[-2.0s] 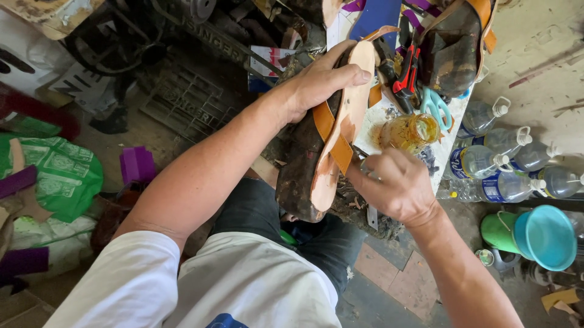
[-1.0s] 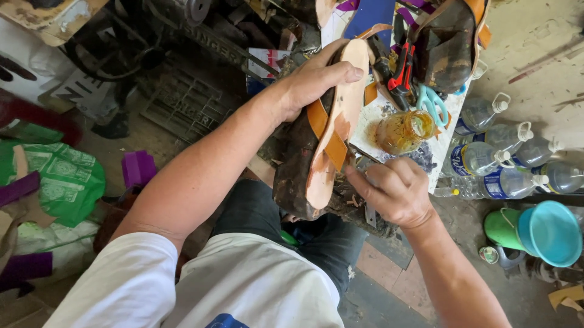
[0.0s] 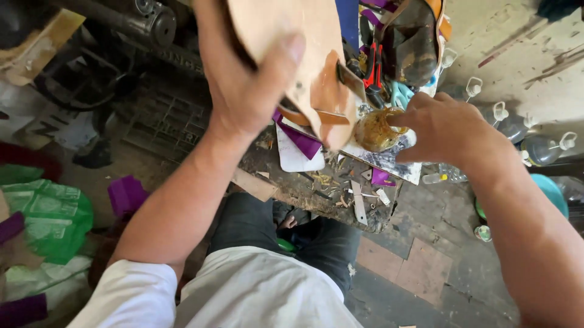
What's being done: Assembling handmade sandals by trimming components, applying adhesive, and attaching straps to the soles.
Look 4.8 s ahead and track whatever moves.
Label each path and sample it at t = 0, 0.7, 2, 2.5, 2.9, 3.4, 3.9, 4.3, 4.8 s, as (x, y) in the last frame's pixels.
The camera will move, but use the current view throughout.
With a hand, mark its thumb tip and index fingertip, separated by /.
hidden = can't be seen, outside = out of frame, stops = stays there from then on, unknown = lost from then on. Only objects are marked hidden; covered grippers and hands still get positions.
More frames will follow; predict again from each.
tan-strapped sandal on a dark shoe last: hidden (273, 100) (251, 151) (247, 154) (246, 150) (247, 150) (246, 147) (247, 153) (247, 147)
right hand: (396, 160)/(387, 121) (419, 154)/(413, 133) (298, 193)/(300, 163) (314, 171)/(312, 164) (316, 169)/(316, 157) (314, 171)/(316, 154) (392, 142)/(392, 121) (368, 154)/(384, 138) (316, 166)/(316, 153)

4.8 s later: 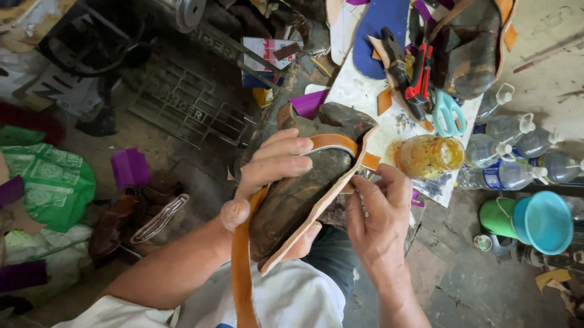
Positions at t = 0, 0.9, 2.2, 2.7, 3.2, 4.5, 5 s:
tan-strapped sandal on a dark shoe last: (303, 196) (301, 195) (386, 32) (413, 19) (428, 12) (408, 16) (408, 16)
glass jar of amber glue: (430, 157) (430, 157) (430, 157) (430, 157) (430, 157) (412, 154) (413, 185)
dark blue round jar lid: hidden hidden hidden hidden hidden (493, 139) (455, 195)
left hand: (310, 228)/(248, 207) (311, 226)/(254, 202) (408, 26)/outside unknown
right hand: (352, 190)/(354, 176) (334, 210)/(337, 198) (376, 236)/(398, 227) (451, 243)/(483, 237) (483, 115)/(531, 94) (495, 140)/(537, 114) (469, 200)/(479, 164)

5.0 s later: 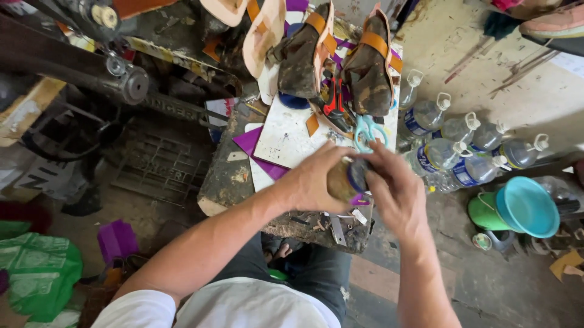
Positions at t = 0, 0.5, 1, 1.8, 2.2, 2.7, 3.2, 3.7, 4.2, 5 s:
tan-strapped sandal on a dark shoe last: (224, 16) (224, 16) (224, 16) (224, 16) (224, 16) (224, 16) (224, 16) (229, 1) (235, 24) (304, 151)
glass jar of amber glue: (345, 179) (341, 304) (350, 247) (327, 239) (325, 241) (329, 219) (329, 140) (331, 144) stops
dark blue round jar lid: (360, 173) hidden hidden (347, 229) (340, 233) (460, 182) (375, 166) (372, 173) stops
left hand: (351, 212)/(358, 162) (360, 317)/(398, 290) (356, 266)/(352, 230) (329, 273)/(350, 218) (331, 273)/(346, 219) (324, 256)/(344, 205) (332, 169)/(328, 113) outside/(204, 7) (190, 50)/(194, 17) (242, 186)/(273, 139)
right hand: (372, 175)/(371, 146) (357, 295)/(327, 277) (364, 225)/(380, 184) (324, 217)/(353, 176) (325, 238)/(355, 181) (471, 176)/(503, 151) (360, 161)/(398, 138) (378, 155)/(406, 141) (411, 161)/(451, 149) (315, 162)/(370, 95)

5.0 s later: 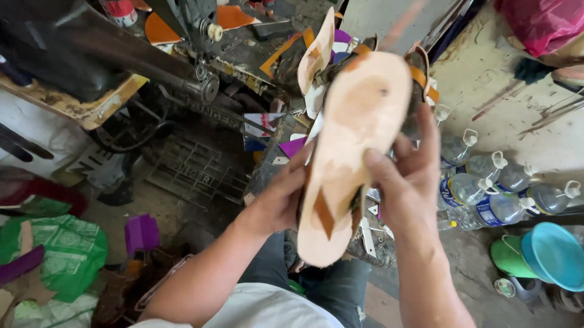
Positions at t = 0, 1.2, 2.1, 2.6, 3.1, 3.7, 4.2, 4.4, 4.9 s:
tan-strapped sandal on a dark shoe last: (351, 155) (285, 147) (331, 164) (331, 163) (335, 167) (333, 162) (335, 155) (339, 155) (307, 144)
left hand: (306, 172)/(329, 140) (274, 157)/(293, 153) (292, 168)/(336, 175) (295, 167)/(338, 174) (293, 171)/(335, 178) (297, 169)/(338, 177) (296, 168)/(338, 176) (295, 164)/(338, 172) (287, 140)/(316, 160)
right hand: (372, 158)/(423, 108) (397, 155)/(387, 137) (354, 238)/(318, 170) (352, 223)/(321, 179) (359, 224)/(321, 178) (357, 219)/(317, 189) (362, 213)/(338, 160) (356, 209)/(327, 154) (388, 172)/(375, 145)

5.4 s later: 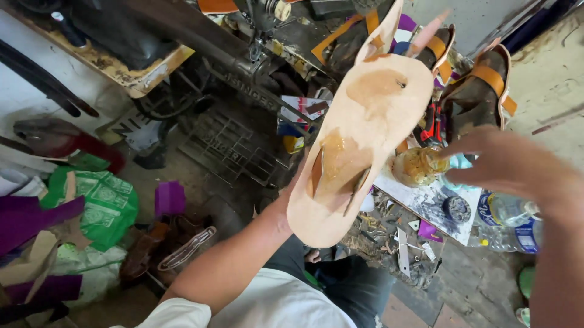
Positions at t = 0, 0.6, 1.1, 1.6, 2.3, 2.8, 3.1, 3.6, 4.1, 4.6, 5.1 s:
tan-strapped sandal on a dark shoe last: (358, 148) (369, 142) (378, 147) (373, 145) (371, 145) (382, 146) (377, 145) (378, 146) (382, 156) (381, 146) (393, 166)
left hand: (323, 141)/(374, 160) (332, 165)/(341, 132) (341, 174)/(347, 138) (338, 176)/(342, 136) (337, 174)/(341, 137) (347, 174)/(346, 136) (343, 172)/(343, 134) (341, 170)/(346, 134) (340, 162)/(358, 146) (346, 167)/(349, 135) (351, 163)/(376, 156)
right hand: (447, 177)/(439, 155) (480, 226)/(466, 182) (421, 226)/(417, 166) (408, 242)/(399, 171) (386, 228)/(397, 166) (404, 220)/(400, 189) (409, 228)/(396, 196) (396, 243)/(394, 185) (408, 217)/(382, 177) (419, 208)/(413, 162) (439, 191)/(387, 161)

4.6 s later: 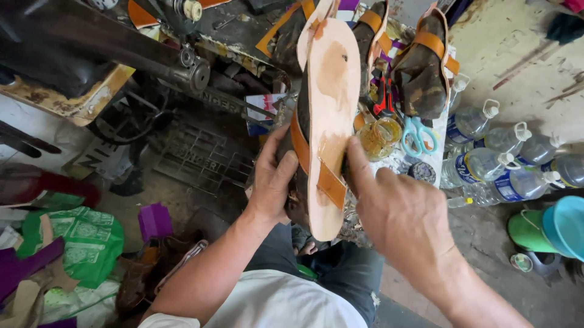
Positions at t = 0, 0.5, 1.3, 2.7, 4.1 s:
tan-strapped sandal on a dark shoe last: (324, 132) (337, 149) (315, 126) (304, 127) (321, 120)
left hand: (291, 158)/(295, 127) (294, 154)/(323, 143) (288, 149)/(290, 122) (274, 142)/(284, 125) (291, 159)/(304, 123)
right hand: (371, 185)/(356, 141) (384, 164)/(326, 146) (343, 239)/(343, 182) (411, 172)/(402, 161) (352, 228)/(340, 177)

